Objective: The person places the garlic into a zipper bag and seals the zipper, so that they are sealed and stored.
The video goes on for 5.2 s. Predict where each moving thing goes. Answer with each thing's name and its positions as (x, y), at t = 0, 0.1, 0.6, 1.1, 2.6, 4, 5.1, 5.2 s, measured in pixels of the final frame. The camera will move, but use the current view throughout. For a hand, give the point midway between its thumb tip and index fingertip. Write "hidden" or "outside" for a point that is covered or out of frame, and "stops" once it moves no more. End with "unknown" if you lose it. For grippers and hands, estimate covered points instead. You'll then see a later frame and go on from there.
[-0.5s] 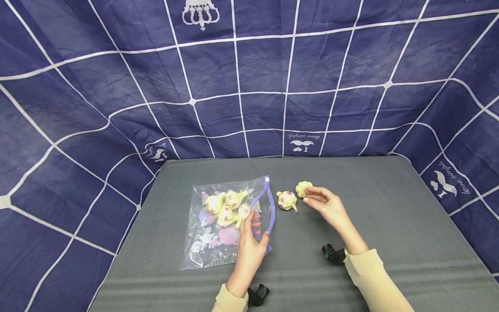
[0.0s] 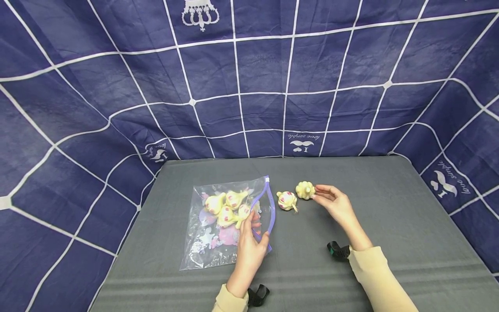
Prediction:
pale yellow garlic bulb: (306, 190) (306, 190) (306, 190) (305, 190) (308, 189) (294, 188) (268, 211) (268, 211)
right hand: (314, 193) (315, 192) (311, 190) (307, 189) (307, 188) (293, 187) (264, 211) (264, 211)

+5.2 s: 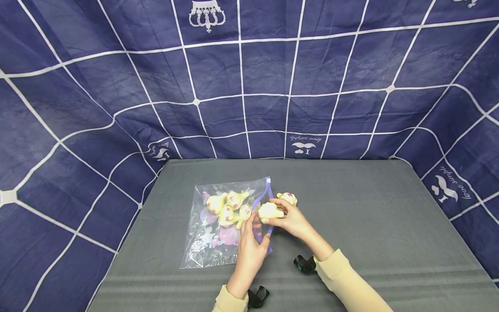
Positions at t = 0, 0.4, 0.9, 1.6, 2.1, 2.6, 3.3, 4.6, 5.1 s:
pale yellow garlic bulb: (269, 211) (268, 212) (266, 214) (261, 216) (248, 217) (243, 217) stops
right hand: (266, 212) (265, 212) (263, 215) (254, 219) (251, 226) (243, 221) (258, 214) (295, 195) (288, 198)

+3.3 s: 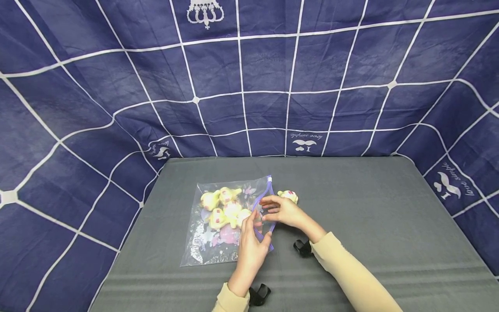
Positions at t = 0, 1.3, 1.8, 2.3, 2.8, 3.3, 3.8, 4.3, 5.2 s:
pale yellow garlic bulb: (289, 197) (289, 197) (288, 199) (288, 198) (287, 198) (289, 198) (292, 195) (285, 199) (272, 206)
right hand: (259, 212) (295, 193) (289, 196) (284, 198) (282, 199) (284, 198) (287, 195) (280, 199) (268, 207)

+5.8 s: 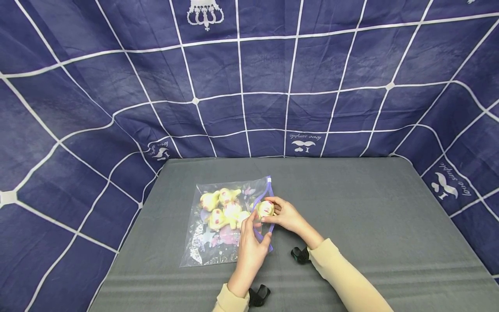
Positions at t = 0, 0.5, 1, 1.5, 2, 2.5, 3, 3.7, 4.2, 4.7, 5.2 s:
pale yellow garlic bulb: (266, 209) (262, 212) (257, 212) (248, 210) stops
left hand: (260, 226) (260, 225) (260, 225) (260, 226) (261, 225) (262, 224) (262, 225) (265, 228) (272, 236) (276, 245) (278, 254)
right hand: (261, 211) (256, 215) (252, 221) (246, 213) (249, 212) (270, 196) (276, 189) (270, 189) stops

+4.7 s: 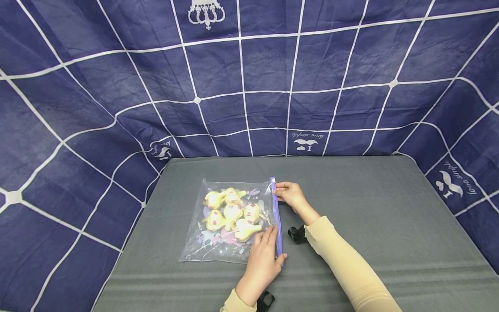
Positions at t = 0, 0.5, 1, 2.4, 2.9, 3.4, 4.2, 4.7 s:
left hand: (279, 244) (281, 253) (277, 236) (266, 175) stops
right hand: (272, 191) (273, 190) (272, 190) (271, 190) (269, 190) (270, 185) (269, 181) (269, 185)

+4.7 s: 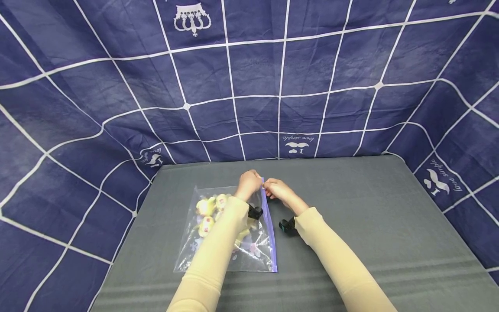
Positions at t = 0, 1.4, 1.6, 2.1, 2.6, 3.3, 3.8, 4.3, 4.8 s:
left hand: (257, 181) (250, 177) (250, 179) (250, 178) (251, 178) (251, 180) (231, 181) (186, 213) (179, 223)
right hand: (262, 189) (265, 225) (269, 237) (275, 263) (276, 265) (264, 217) stops

